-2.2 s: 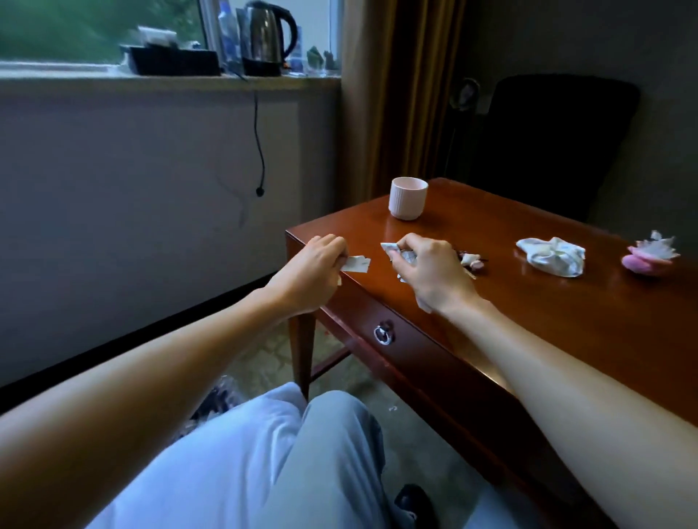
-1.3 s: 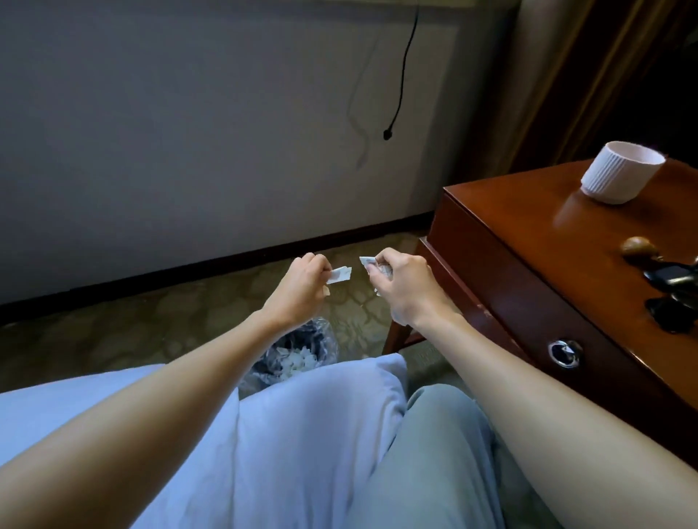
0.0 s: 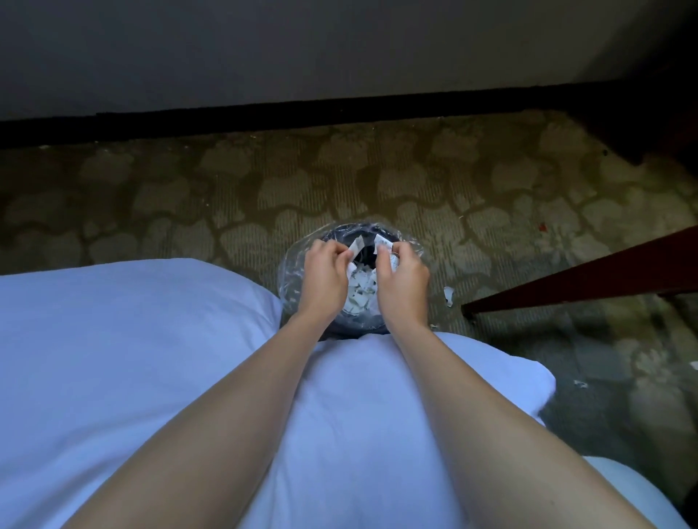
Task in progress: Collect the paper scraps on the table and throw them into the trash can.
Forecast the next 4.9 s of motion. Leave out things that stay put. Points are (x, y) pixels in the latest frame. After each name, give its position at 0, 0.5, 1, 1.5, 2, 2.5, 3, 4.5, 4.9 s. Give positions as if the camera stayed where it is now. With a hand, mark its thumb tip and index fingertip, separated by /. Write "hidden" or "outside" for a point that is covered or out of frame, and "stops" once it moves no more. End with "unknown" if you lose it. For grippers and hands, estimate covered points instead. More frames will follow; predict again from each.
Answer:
small bunch of white paper scraps: (354, 249) (359, 251) (359, 255) (360, 265) hidden hidden hidden hidden hidden
left hand: (347, 250)/(350, 258) (354, 254)/(356, 257) (354, 259)/(358, 264) (360, 264)/(360, 262) (384, 282)/(390, 261) outside unknown
right hand: (385, 247)/(384, 258) (388, 249)/(384, 258) (376, 259)/(379, 251) (373, 269)/(378, 252) (449, 306)/(445, 270) outside unknown

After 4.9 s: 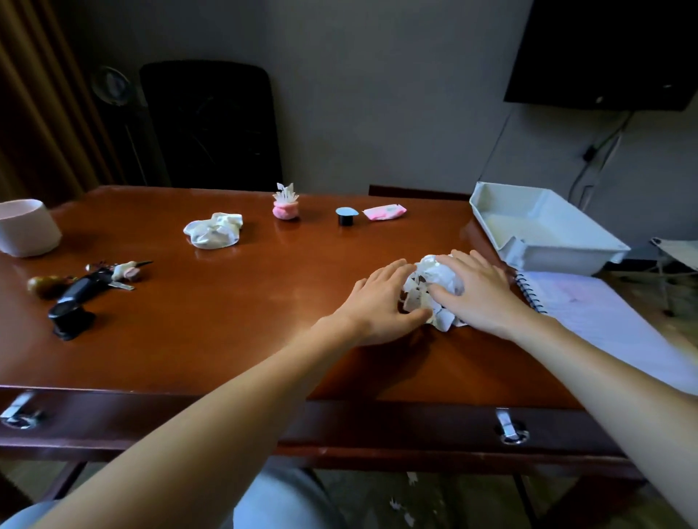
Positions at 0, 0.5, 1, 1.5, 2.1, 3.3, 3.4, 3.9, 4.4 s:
large crumpled wad of paper scraps: (435, 287) (439, 275) (441, 282) (403, 287) (410, 293) (432, 295) (433, 291) (462, 299) (487, 288)
small crumpled wad of paper scraps: hidden hidden hidden (373, 283) (365, 268) (389, 278) (392, 283) (412, 289) (447, 291)
left hand: (430, 308)/(415, 262) (427, 295)/(418, 255) (413, 291)/(415, 280) (375, 287)/(384, 275) (365, 271)/(375, 262) (392, 283)/(396, 275) (394, 288)/(402, 283) (403, 285)/(422, 287) (434, 285)/(453, 273)
right hand: (430, 283)/(432, 254) (439, 280)/(444, 250) (436, 293)/(436, 269) (396, 301)/(395, 258) (415, 286)/(412, 279) (421, 294)/(428, 281) (428, 293)/(433, 284) (460, 294)/(459, 291) (481, 276)/(480, 276)

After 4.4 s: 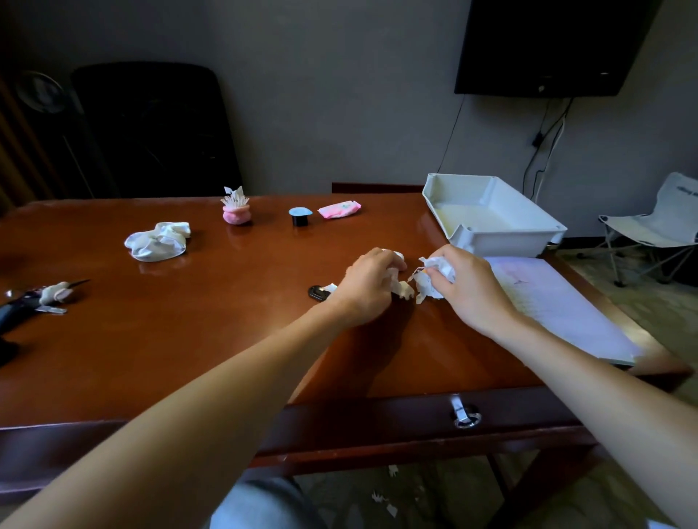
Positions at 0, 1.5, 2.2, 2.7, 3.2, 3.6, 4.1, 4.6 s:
large crumpled wad of paper scraps: (433, 278) (396, 283) (399, 284) (393, 302) (395, 304) (355, 293) (294, 274) (165, 302)
small crumpled wad of paper scraps: (398, 284) hidden (338, 283) (326, 289) (309, 305) (277, 306) (206, 296) (73, 327)
left hand: (385, 279)/(403, 266) (319, 296)/(348, 290) (331, 282)/(350, 274) (314, 291)/(342, 268) (299, 303)/(324, 283) (269, 306)/(291, 283) (182, 309)/(219, 274) (48, 346)/(89, 300)
right hand: (428, 266)/(428, 266) (393, 272)/(394, 272) (391, 273)/(393, 275) (387, 300)/(379, 299) (388, 301)/(385, 308) (348, 280)/(347, 291) (287, 264)/(288, 274) (155, 296)/(159, 302)

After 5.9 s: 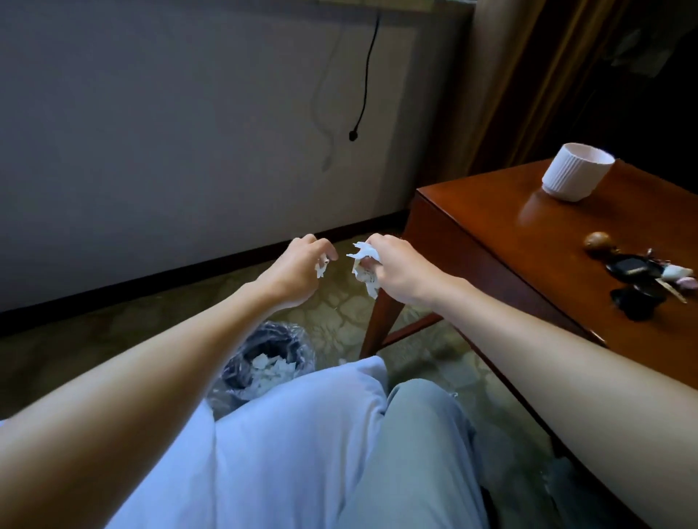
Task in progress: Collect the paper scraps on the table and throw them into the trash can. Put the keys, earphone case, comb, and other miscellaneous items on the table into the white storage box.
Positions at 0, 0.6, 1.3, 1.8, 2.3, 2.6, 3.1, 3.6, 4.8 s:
large crumpled wad of paper scraps: (365, 266) (290, 308) (273, 328) (270, 324) (272, 338) hidden hidden hidden hidden
small crumpled wad of paper scraps: (322, 265) (258, 316) (240, 329) (242, 333) hidden hidden hidden hidden hidden
left hand: (298, 268)/(334, 255) (246, 323)/(265, 306) (236, 331)/(241, 318) (244, 332)/(245, 322) (253, 335)/(250, 322) (253, 335)/(255, 323) (258, 352)/(265, 337) (284, 339)/(287, 325) (554, 314)/(564, 284)
right hand: (365, 260)/(364, 258) (292, 304)/(290, 303) (272, 325)/(273, 330) (263, 325)/(263, 315) (263, 336)/(269, 316) (271, 339)/(273, 320) (274, 346)/(279, 323) (317, 345)/(318, 317) (630, 318)/(626, 266)

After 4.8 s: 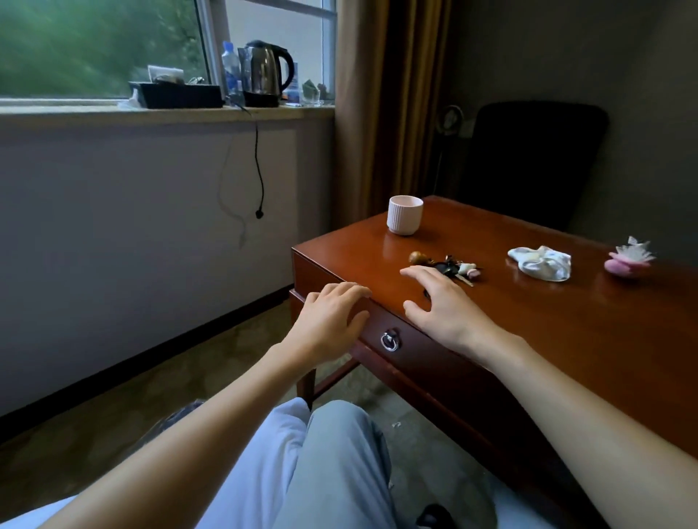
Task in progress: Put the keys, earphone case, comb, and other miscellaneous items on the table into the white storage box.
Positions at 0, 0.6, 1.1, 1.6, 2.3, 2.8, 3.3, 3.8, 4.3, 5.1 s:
key bunch with fob and charms: (445, 267) (445, 267) (452, 270) (529, 299) outside outside outside outside outside outside
small black plastic cup: hidden (438, 289) (429, 273) (492, 274) (653, 279) outside outside outside outside outside
left hand: (367, 311)/(372, 290) (448, 288)/(452, 270) (437, 271)/(442, 259) (502, 278)/(508, 264) (668, 286)/(679, 270) outside outside outside outside outside
right hand: (404, 300)/(399, 269) (463, 284)/(463, 253) (457, 275)/(453, 252) (539, 281)/(539, 287) outside outside outside outside outside outside

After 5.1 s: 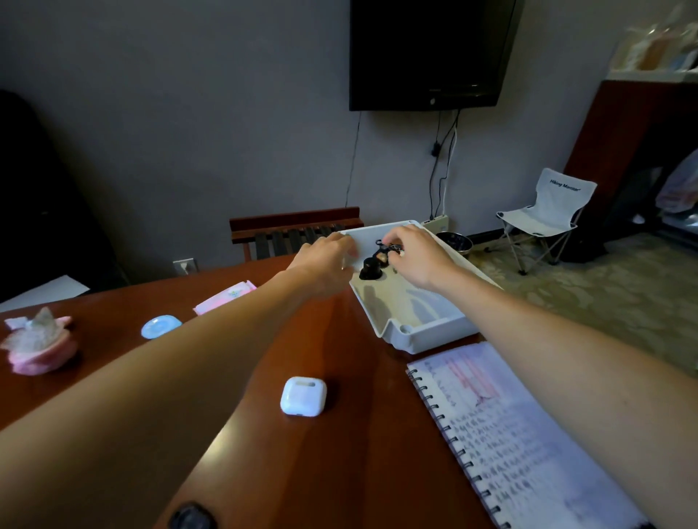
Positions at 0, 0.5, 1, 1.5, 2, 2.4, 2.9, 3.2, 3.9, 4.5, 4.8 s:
single black-headed key: (193, 519) (193, 519) (193, 519) (210, 521) (250, 409) (307, 325) (376, 284) (380, 284) hidden hidden hidden
white earphone case: (303, 397) (303, 397) (303, 398) (296, 411) (333, 373) (381, 306) (418, 282) (414, 278) (407, 274) (406, 274) hidden
left hand: (350, 267)/(356, 253) (299, 323)/(305, 293) (233, 447)/(248, 423) outside/(217, 518) (250, 424)/(250, 408) (315, 329)/(303, 329) (375, 284)/(363, 285) (381, 282)/(369, 275) (375, 284)/(375, 290) (360, 292)/(360, 269) (284, 318)/(287, 287)
right hand: (394, 253)/(384, 244) (334, 297)/(323, 283) (290, 423)/(289, 385) (286, 438)/(276, 399) (322, 397)/(313, 359) (373, 324)/(363, 295) (411, 295)/(404, 273) (409, 288)/(403, 269) (405, 288)/(399, 274) (397, 284)/(389, 267) (336, 292)/(326, 276)

